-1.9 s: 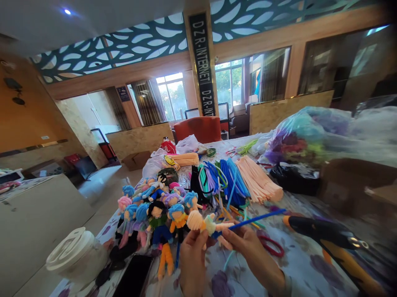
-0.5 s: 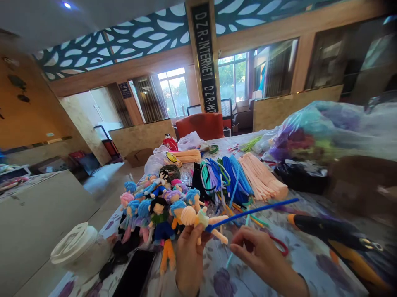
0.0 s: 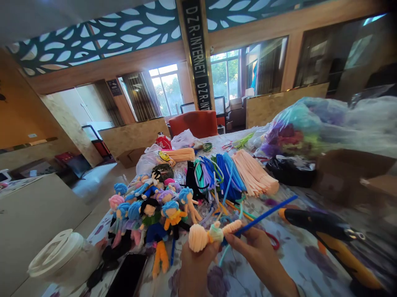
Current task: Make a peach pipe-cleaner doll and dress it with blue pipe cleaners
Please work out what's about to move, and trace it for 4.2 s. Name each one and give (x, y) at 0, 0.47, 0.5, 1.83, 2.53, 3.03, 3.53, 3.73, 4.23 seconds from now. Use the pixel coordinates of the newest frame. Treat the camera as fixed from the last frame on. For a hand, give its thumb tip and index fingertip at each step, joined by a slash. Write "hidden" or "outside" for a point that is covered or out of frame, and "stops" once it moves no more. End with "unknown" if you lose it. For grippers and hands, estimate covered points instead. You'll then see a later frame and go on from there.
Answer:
peach pipe-cleaner doll with mint top: (214, 233) (205, 228) (204, 228) (206, 231) (212, 234) (220, 237) (218, 244) (218, 245) (218, 249)
dark blue pipe cleaner: (261, 217) (243, 273) (243, 273) (261, 259) (264, 260) (295, 249) (291, 220) (290, 221) (290, 225)
left hand: (216, 240)/(214, 239) (208, 235)/(203, 238) (208, 235)/(202, 239) (214, 240)/(211, 238) (216, 236)/(217, 234) (225, 251)/(220, 236) (224, 247)/(219, 241) (225, 252)/(219, 247) (226, 251)/(221, 243)
right hand: (227, 233)/(223, 238) (225, 245)/(223, 254) (225, 244)/(223, 253) (223, 244)/(223, 236) (223, 243)/(225, 243) (232, 238)/(237, 241) (229, 237)/(226, 231) (228, 241)/(226, 241) (225, 247)/(223, 247)

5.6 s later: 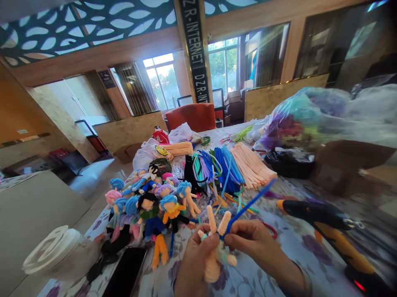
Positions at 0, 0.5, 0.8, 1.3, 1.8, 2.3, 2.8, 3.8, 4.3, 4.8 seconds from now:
peach pipe-cleaner doll with mint top: (215, 246) (215, 247) (214, 248) (217, 250) (212, 232) (211, 228) stops
dark blue pipe cleaner: (249, 205) (248, 201) (239, 195) (216, 194) (219, 185) (220, 185) (218, 191) (215, 185) (223, 199) (255, 231)
left hand: (217, 233)/(213, 232) (222, 242)/(217, 240) (221, 241)/(215, 237) (227, 242)/(224, 240) (216, 239)/(214, 236) (234, 194)/(234, 202) (217, 182)/(218, 185) (216, 178)/(211, 183) (231, 187)/(226, 191) outside/(264, 286)
right hand: (222, 239)/(229, 248) (222, 238)/(228, 248) (223, 237)/(223, 244) (226, 223)/(226, 229) (243, 197)/(244, 198) (235, 212)/(236, 218) (240, 212)/(243, 222) (237, 217)/(240, 225) (232, 225)/(231, 228) (245, 202)/(237, 208)

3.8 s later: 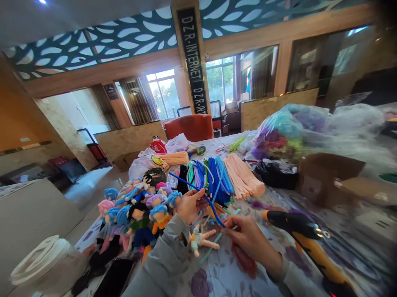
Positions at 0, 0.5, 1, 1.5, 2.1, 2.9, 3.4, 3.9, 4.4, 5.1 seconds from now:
peach pipe-cleaner doll with mint top: (197, 240) (197, 240) (197, 240) (196, 237) (194, 225) (198, 226) (198, 231) (200, 236) (200, 238) (199, 234)
dark blue pipe cleaner: (203, 196) (210, 210) (238, 242) (241, 254) (210, 236) (211, 237) (211, 239) (212, 244) (212, 249) (212, 244)
left hand: (205, 189)/(201, 194) (218, 199)/(213, 202) outside (196, 241)/(192, 253) (192, 233)/(190, 240) (198, 238)/(194, 235) (201, 235)/(199, 232) (206, 241)/(203, 236) (205, 245)/(205, 237) (206, 245)/(206, 236)
right hand: (222, 228)/(225, 236) (217, 236)/(217, 240) (229, 213)/(223, 219) (222, 237)/(218, 241) (216, 238)/(215, 247) (216, 240)/(219, 252) (216, 241)/(213, 243) (216, 246)/(211, 245) (215, 249)/(213, 253) (218, 245)/(214, 249)

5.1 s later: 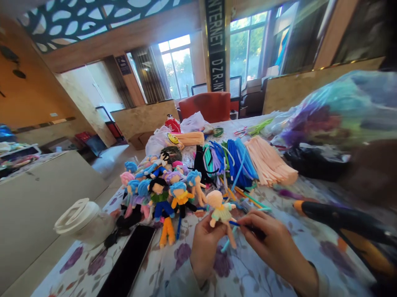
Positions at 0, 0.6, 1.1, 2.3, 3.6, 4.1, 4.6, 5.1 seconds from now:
peach pipe-cleaner doll with mint top: (221, 213) (231, 217) (230, 216) (220, 211) (222, 213) (224, 215) (221, 214) (215, 212)
dark blue pipe cleaner: (236, 224) (247, 230) (250, 230) (236, 226) (234, 224) (235, 226) (233, 226) (257, 264)
left hand: (229, 224)/(229, 216) (238, 233)/(238, 220) (234, 225)/(235, 216) (224, 219)/(221, 211) (226, 222)/(224, 216) (230, 224)/(227, 216) (230, 223)/(223, 215) (223, 218)/(217, 210)
right hand: (242, 226)/(237, 229) (243, 229)/(241, 236) (240, 229)/(240, 230) (247, 234)/(249, 241) (235, 226)/(239, 236) (234, 227)/(240, 239) (233, 229)/(235, 239) (234, 235)/(235, 244)

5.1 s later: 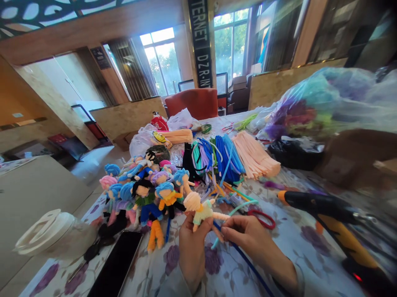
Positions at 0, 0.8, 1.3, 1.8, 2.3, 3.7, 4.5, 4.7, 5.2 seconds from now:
peach pipe-cleaner doll with mint top: (203, 211) (205, 212) (205, 215) (210, 217) (206, 211) (204, 213) stops
left hand: (212, 217)/(206, 209) (212, 218)/(208, 210) (210, 222)/(207, 215) (214, 223)/(211, 214) (211, 217)/(209, 212) (196, 212)/(195, 202) (221, 231)/(224, 235) (218, 229)/(221, 233) (216, 225)/(213, 224)
right hand: (222, 232)/(224, 242) (221, 228)/(224, 237) (218, 231)/(225, 242) (220, 231)/(224, 241) (221, 228)/(225, 238) (227, 221)/(226, 227) (223, 231)/(222, 235) stops

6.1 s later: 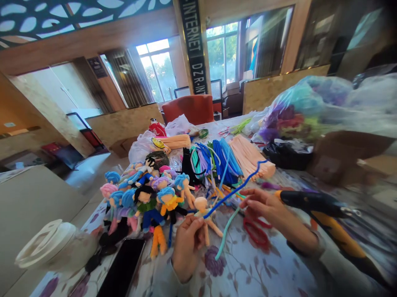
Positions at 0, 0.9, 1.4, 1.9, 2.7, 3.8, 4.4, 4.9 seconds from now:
dark blue pipe cleaner: (236, 190) (219, 192) (224, 189) (247, 199) (242, 194) (252, 196) (251, 197) (227, 191)
red-handled scissors: (254, 227) (261, 225) (243, 228) (234, 237) (237, 239) (238, 215) (235, 218) (247, 215)
left hand: (205, 219)/(202, 230) (200, 215)/(199, 224) (203, 218)/(203, 229) (215, 226)/(215, 237) (219, 229)/(218, 238) (215, 221)/(215, 232) (223, 227)/(221, 241) (219, 223)/(219, 236)
right hand: (244, 202)/(240, 198) (268, 230)/(255, 221) (238, 240)/(237, 241) (222, 246)/(228, 246) (226, 244)/(236, 245) (241, 217)/(227, 210) (240, 220)/(226, 215) (237, 211)/(236, 203)

